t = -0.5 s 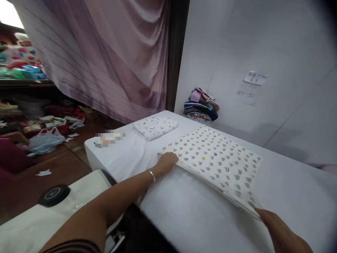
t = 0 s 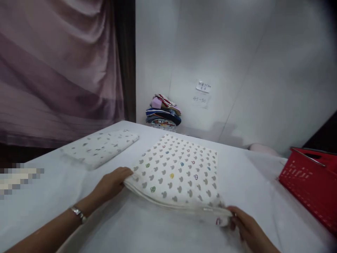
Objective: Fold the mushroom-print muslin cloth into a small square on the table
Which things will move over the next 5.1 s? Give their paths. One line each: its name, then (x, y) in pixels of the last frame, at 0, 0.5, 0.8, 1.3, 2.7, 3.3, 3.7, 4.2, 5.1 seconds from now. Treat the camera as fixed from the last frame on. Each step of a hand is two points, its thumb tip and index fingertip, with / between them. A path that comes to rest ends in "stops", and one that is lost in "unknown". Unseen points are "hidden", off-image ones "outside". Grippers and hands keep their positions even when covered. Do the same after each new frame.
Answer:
mushroom-print muslin cloth: (180, 172) (197, 107) (193, 130) (181, 165) (182, 175) (183, 172) stops
left hand: (125, 177)/(135, 172) (165, 75)/(165, 77) (152, 118)/(158, 116) (128, 186)/(137, 188) (182, 207)/(183, 211) (184, 215)/(184, 215) (184, 210)/(184, 212) (185, 210)/(186, 210) (183, 202)/(183, 207)
right hand: (229, 204)/(222, 203) (254, 100)/(252, 96) (243, 139)/(239, 136) (239, 207)/(231, 201) (205, 213)/(201, 216) (208, 220)/(202, 220) (203, 217)/(200, 216) (204, 218)/(196, 212) (209, 214)/(199, 209)

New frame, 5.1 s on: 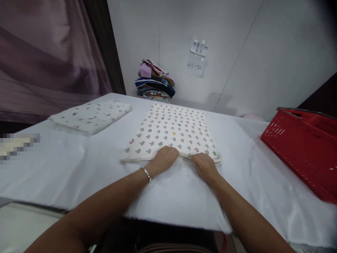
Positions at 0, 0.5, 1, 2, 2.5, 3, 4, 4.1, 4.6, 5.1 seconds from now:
left hand: (175, 154)/(175, 158) (183, 160)/(183, 163) (184, 160)/(184, 162) (183, 161)/(185, 162) (184, 161)/(187, 163) (184, 162)/(186, 163) (184, 162)/(187, 163) (183, 161)/(185, 164) (182, 161)/(184, 165) (182, 163)/(187, 161)
right hand: (197, 160)/(189, 159) (196, 160)/(188, 158) (195, 159)/(189, 158) (195, 161)/(189, 159) (193, 161)/(189, 155) (193, 156)/(191, 159) (195, 162)/(189, 162) (195, 163)/(189, 162) (190, 163)/(187, 161) (187, 164)/(185, 163)

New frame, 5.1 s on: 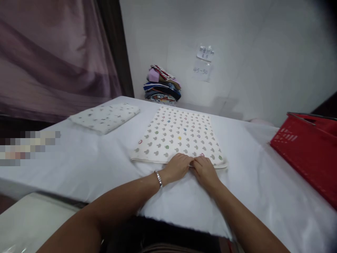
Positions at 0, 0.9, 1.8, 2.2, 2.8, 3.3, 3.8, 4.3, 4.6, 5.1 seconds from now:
left hand: (188, 165)/(193, 163) (136, 161)/(139, 159) (138, 155)/(139, 156) (136, 154)/(135, 156) (132, 157)/(134, 155) (166, 165)/(165, 169) (168, 165)/(166, 166) (166, 158)/(167, 160) (164, 159)/(165, 163) (167, 162)/(165, 167)

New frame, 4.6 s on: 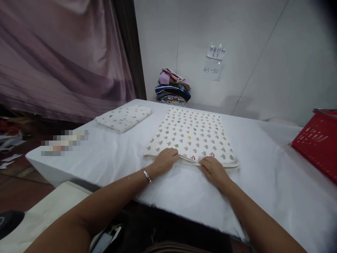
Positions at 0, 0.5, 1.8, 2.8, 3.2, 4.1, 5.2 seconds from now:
left hand: (174, 157)/(176, 160) (178, 159)/(175, 164) (175, 166)/(174, 171) (182, 164)/(181, 165) (180, 164)/(179, 167) (181, 165)/(179, 168) (178, 163)/(178, 164)
right hand: (201, 165)/(198, 165) (202, 165)/(199, 165) (203, 168)/(199, 169) (199, 168)/(195, 167) (200, 168)/(195, 167) (204, 169)/(200, 168) (225, 169)/(217, 165)

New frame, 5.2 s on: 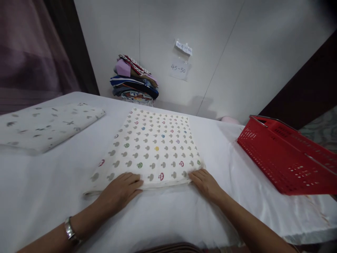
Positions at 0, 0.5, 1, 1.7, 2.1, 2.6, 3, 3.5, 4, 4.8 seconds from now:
left hand: (142, 188)/(143, 185) (143, 185)/(141, 189) (139, 155)/(141, 157) (141, 187)/(145, 184) (127, 187)/(133, 183) (89, 186)/(100, 181) (90, 171)/(101, 164) (97, 184)/(105, 178) (113, 184)/(123, 175) (152, 181)/(155, 181)
right hand: (194, 180)/(187, 176) (196, 179)/(191, 178) (204, 153)/(197, 150) (200, 176)/(197, 178) (201, 179)/(197, 181) unknown

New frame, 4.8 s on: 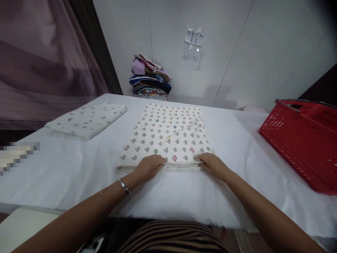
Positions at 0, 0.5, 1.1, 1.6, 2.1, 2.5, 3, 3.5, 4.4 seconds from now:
left hand: (163, 164)/(166, 164) (173, 166)/(175, 168) (180, 165)/(181, 166) (180, 162)/(179, 165) (180, 165)/(180, 167) (181, 166)/(180, 169) (178, 159)/(180, 161) (180, 167)/(180, 170) (178, 168)/(182, 170)
right hand: (202, 163)/(197, 161) (195, 162)/(193, 165) (195, 161)/(192, 163) (195, 166)/(190, 162) (197, 165)/(195, 167) (198, 165)/(196, 168) (197, 158)/(194, 159) (197, 164)/(194, 166) (216, 153)/(216, 158)

